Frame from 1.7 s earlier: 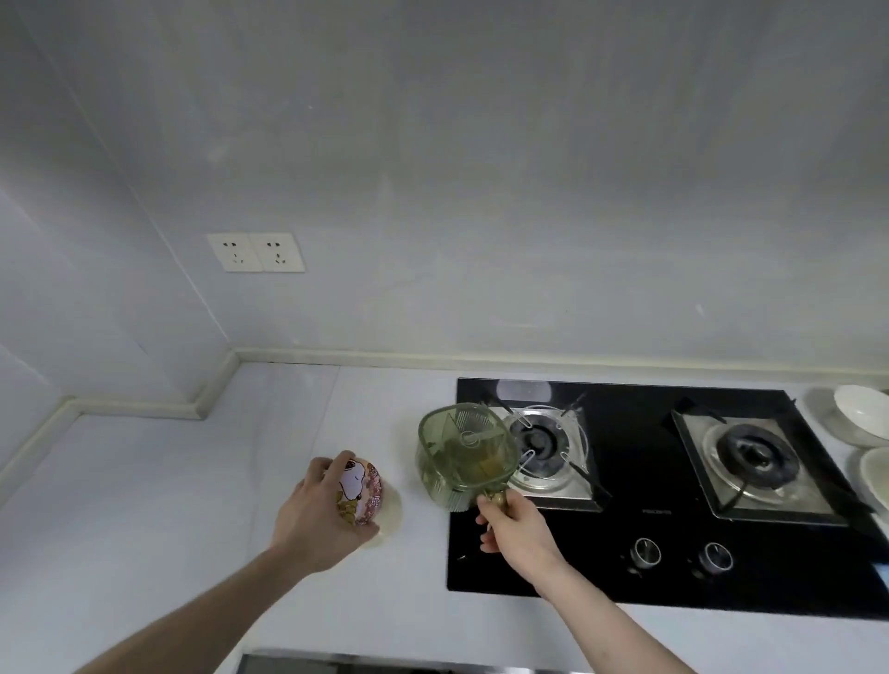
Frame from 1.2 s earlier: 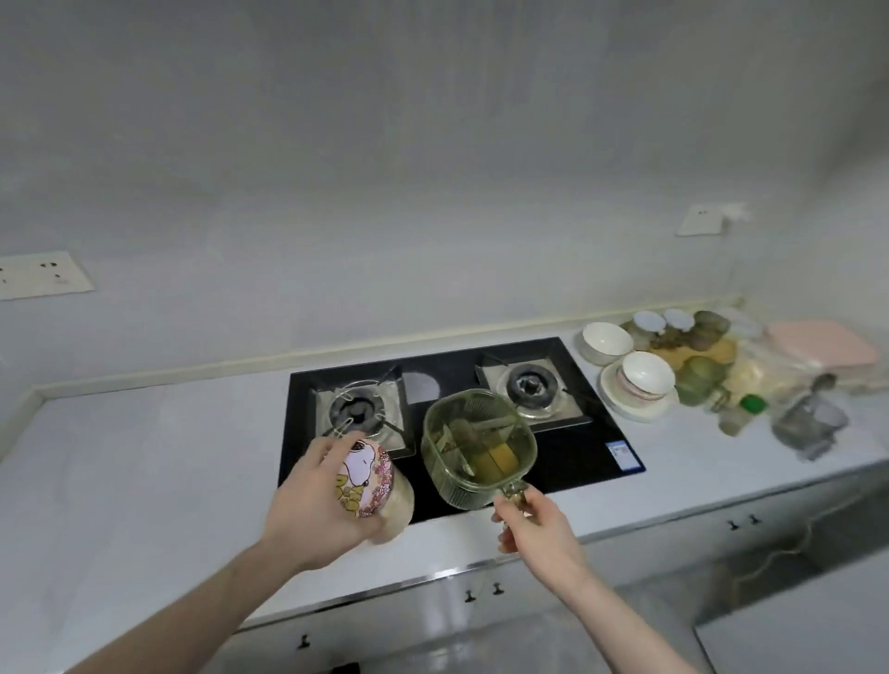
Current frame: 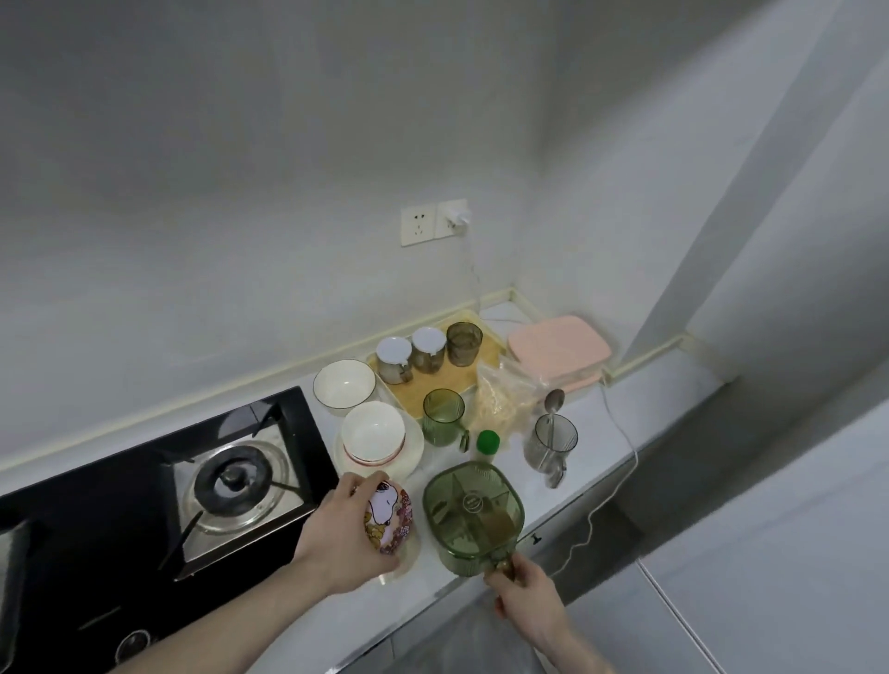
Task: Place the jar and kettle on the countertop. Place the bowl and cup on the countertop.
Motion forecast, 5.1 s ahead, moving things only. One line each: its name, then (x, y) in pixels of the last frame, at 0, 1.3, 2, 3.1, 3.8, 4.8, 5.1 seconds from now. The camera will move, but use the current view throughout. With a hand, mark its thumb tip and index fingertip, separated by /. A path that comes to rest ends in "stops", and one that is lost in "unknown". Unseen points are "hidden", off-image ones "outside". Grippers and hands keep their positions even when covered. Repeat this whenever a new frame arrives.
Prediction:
jar with cartoon lid: (390, 527) (402, 508) (387, 538) hidden hidden hidden hidden
green transparent kettle: (474, 517) (462, 477) stops
left hand: (406, 559)/(389, 472) (417, 546)/(377, 486) outside outside unknown
right hand: (491, 577)/(492, 575) (502, 545)/(510, 512) (392, 577)/(367, 502) outside unknown

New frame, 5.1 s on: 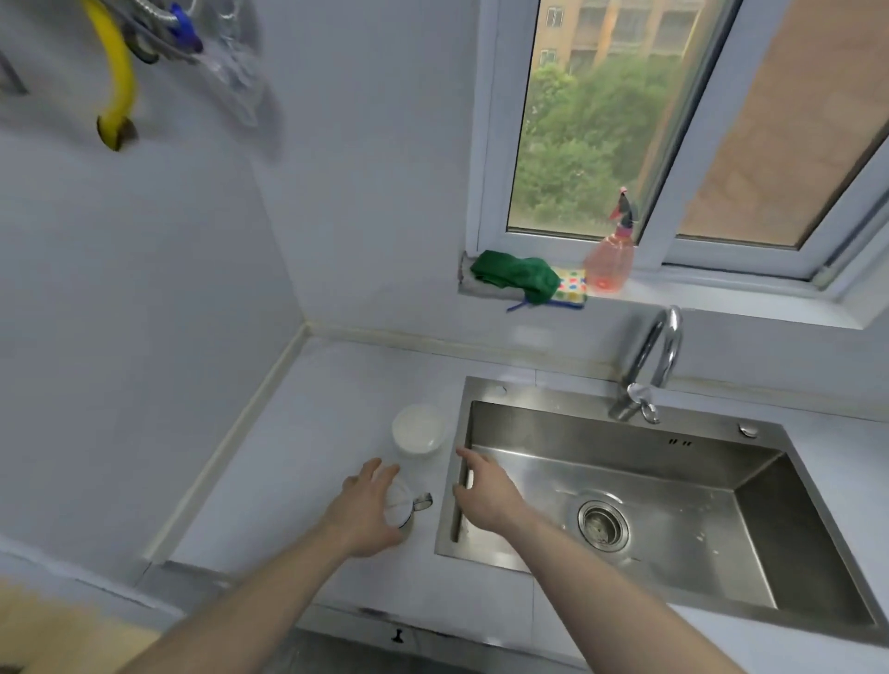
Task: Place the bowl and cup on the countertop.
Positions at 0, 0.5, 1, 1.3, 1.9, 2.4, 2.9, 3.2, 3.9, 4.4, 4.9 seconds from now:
cup with white lid: (399, 506) (397, 507) (397, 505) (398, 509) outside hidden hidden hidden hidden hidden hidden
small white bowl: (420, 429) (420, 429) (422, 456) (452, 459) outside hidden hidden hidden hidden hidden hidden
left hand: (409, 529)/(395, 463) (399, 523)/(399, 476) (391, 527)/(398, 477) (403, 534)/(406, 480) outside unknown
right hand: (460, 488)/(455, 448) (433, 478)/(427, 449) (440, 472)/(442, 465) (466, 480)/(480, 471) outside unknown

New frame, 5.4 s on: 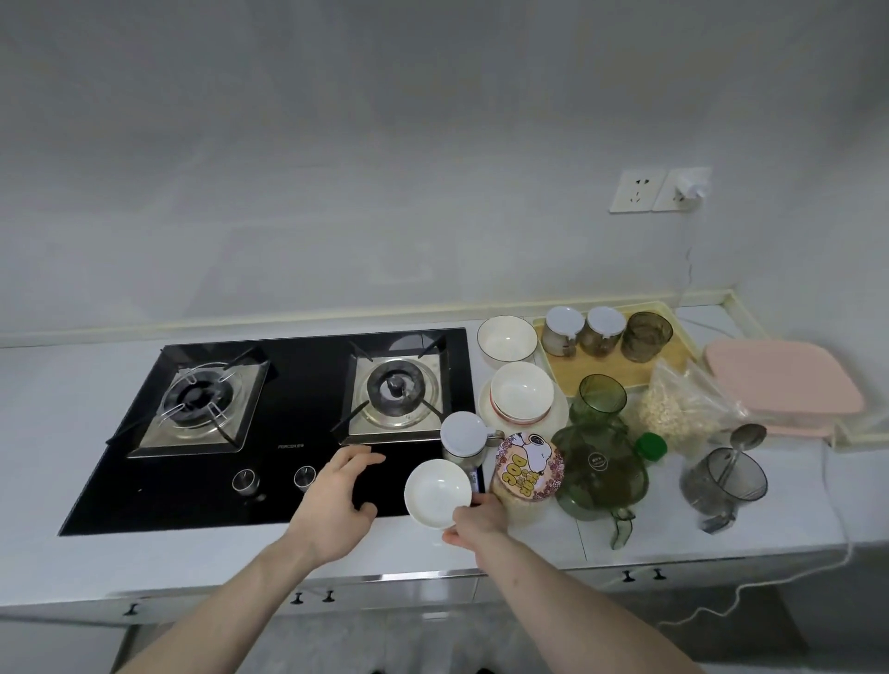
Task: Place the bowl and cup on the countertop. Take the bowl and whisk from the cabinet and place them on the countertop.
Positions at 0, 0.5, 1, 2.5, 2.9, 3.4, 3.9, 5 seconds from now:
left hand: (364, 508)/(384, 459) (371, 506)/(390, 461) (374, 498)/(403, 450) unknown
right hand: (459, 522)/(456, 502) (461, 511)/(461, 497) (485, 524)/(484, 510) unknown

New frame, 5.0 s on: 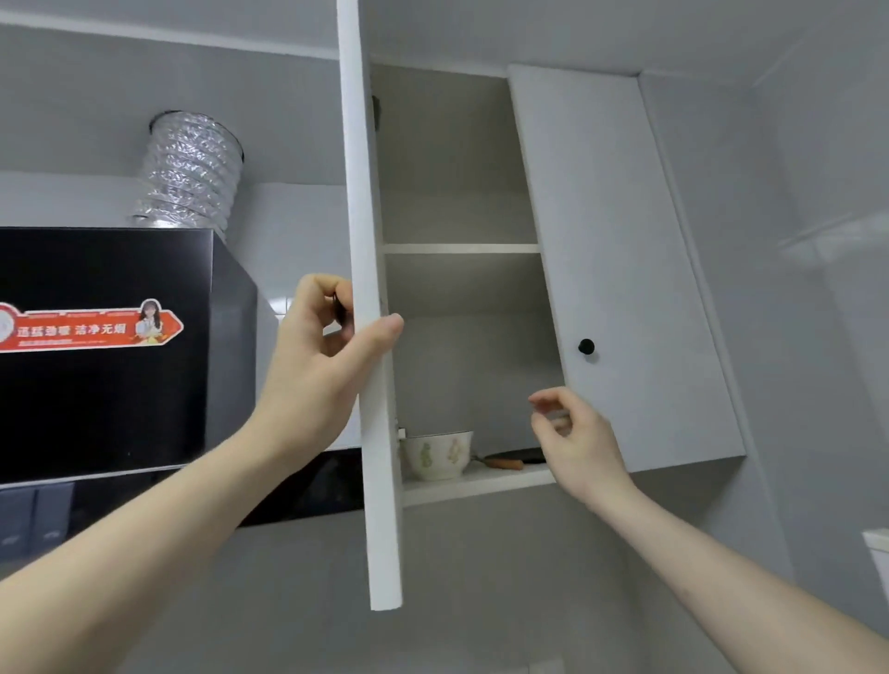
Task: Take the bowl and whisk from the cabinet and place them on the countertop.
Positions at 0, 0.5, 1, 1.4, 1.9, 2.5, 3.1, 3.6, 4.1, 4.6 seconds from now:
patterned white bowl with dark rim: (438, 454) (438, 454) (438, 454) (438, 454) (448, 454) (460, 446) (548, 501) hidden hidden hidden
whisk with orange handle: (489, 461) (489, 461) (489, 461) (489, 461) (490, 461) (498, 436) (616, 453) outside hidden hidden
left hand: (394, 314)/(356, 317) (568, 519)/(596, 428) (503, 488)/(481, 446) (481, 456)/(460, 429) (459, 457)/(437, 444) (471, 445)/(450, 440) (557, 541)/(528, 516) unknown
right hand: (537, 414)/(530, 404) (556, 445)/(556, 433) (576, 455)/(565, 429) (525, 462)/(530, 453) (505, 462)/(514, 465) (531, 445)/(529, 447) (640, 518)/(620, 499) outside unknown

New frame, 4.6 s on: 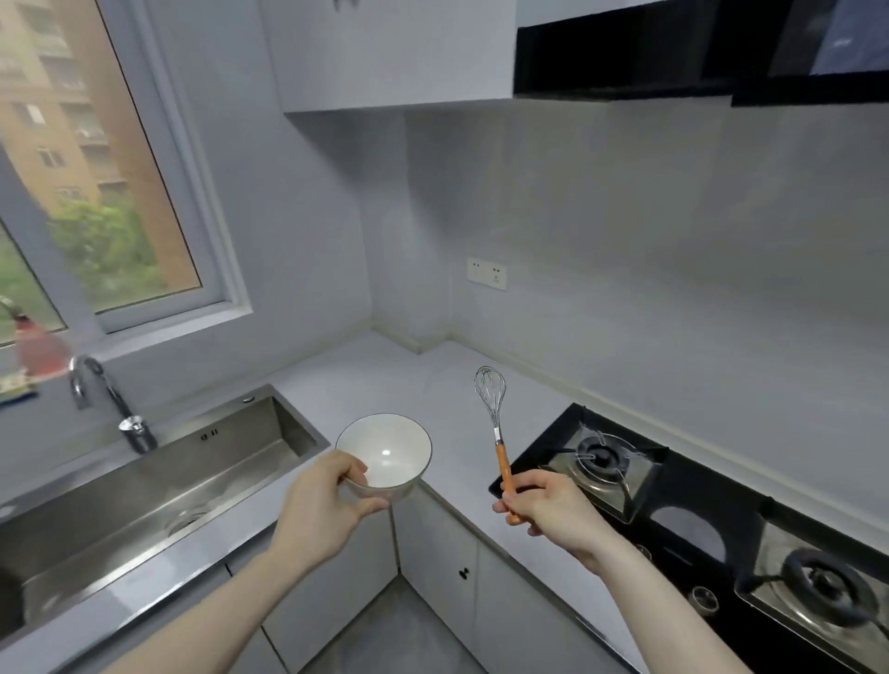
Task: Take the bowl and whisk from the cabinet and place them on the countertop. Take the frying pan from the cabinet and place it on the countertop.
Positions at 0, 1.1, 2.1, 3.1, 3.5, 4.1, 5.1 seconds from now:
patterned white bowl with dark rim: (383, 456) (374, 388) (386, 376) (396, 362) (396, 362) (396, 362) hidden
whisk with orange handle: (500, 442) (426, 388) (420, 370) (424, 365) (424, 367) (424, 367) hidden
left hand: (388, 504)/(360, 488) (374, 401)/(364, 398) (377, 387)/(380, 385) (376, 375)/(382, 367) (373, 380)/(382, 368) (391, 382)/(410, 365) outside
right hand: (508, 493)/(502, 488) (430, 417)/(428, 417) (421, 390)/(419, 395) (415, 392)/(419, 379) (423, 393)/(427, 379) (430, 396)/(442, 376) outside

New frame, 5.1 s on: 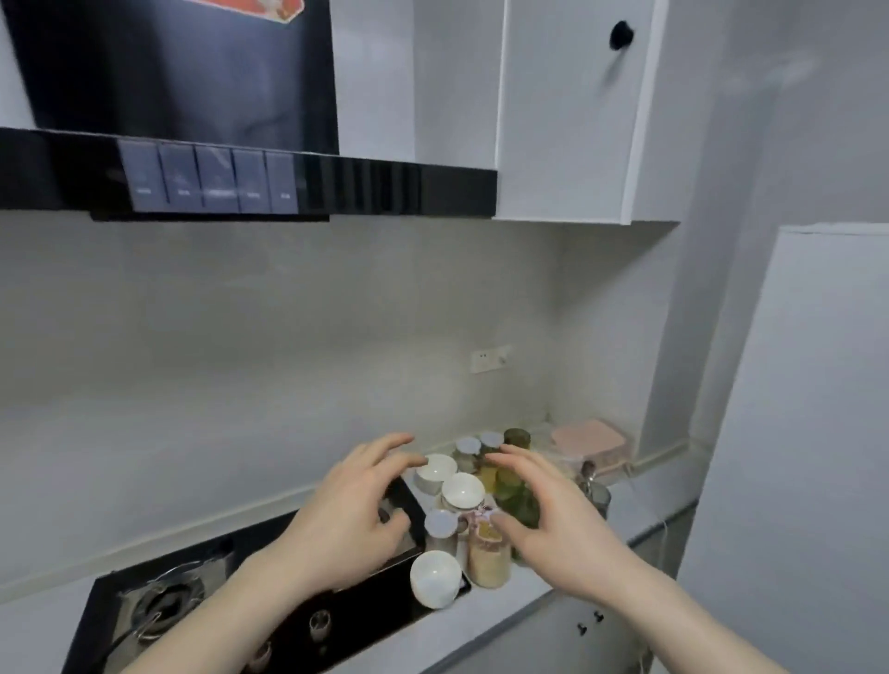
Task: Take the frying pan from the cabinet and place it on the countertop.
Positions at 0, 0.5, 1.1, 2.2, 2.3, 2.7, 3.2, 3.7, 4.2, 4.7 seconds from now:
white cabinet door with black knob: (576, 104) (576, 104) (576, 104) (632, 42) (634, 39) (637, 29) (650, 10) outside outside outside
black frying pan: hidden hidden (612, 184) (569, 199) (572, 197) (580, 198) (582, 177) (588, 175) (594, 153) (642, 127)
left hand: (401, 507)/(431, 454) (584, 278)/(600, 230) (664, 157)/(674, 73) (621, 167)/(648, 76) (622, 167)/(649, 75) (621, 168)/(652, 76) (626, 167)/(666, 73) (641, 163)/(685, 65) (642, 160)/(684, 63) (649, 158)/(690, 62)
right hand: (493, 513)/(485, 454) (643, 309)/(643, 271) (616, 209)/(615, 180) (562, 200)/(555, 206) (558, 202)/(547, 206) (556, 205)/(566, 205) (574, 170)/(599, 170) (591, 172)/(604, 175) (594, 146)/(595, 151) (672, 77)/(673, 73)

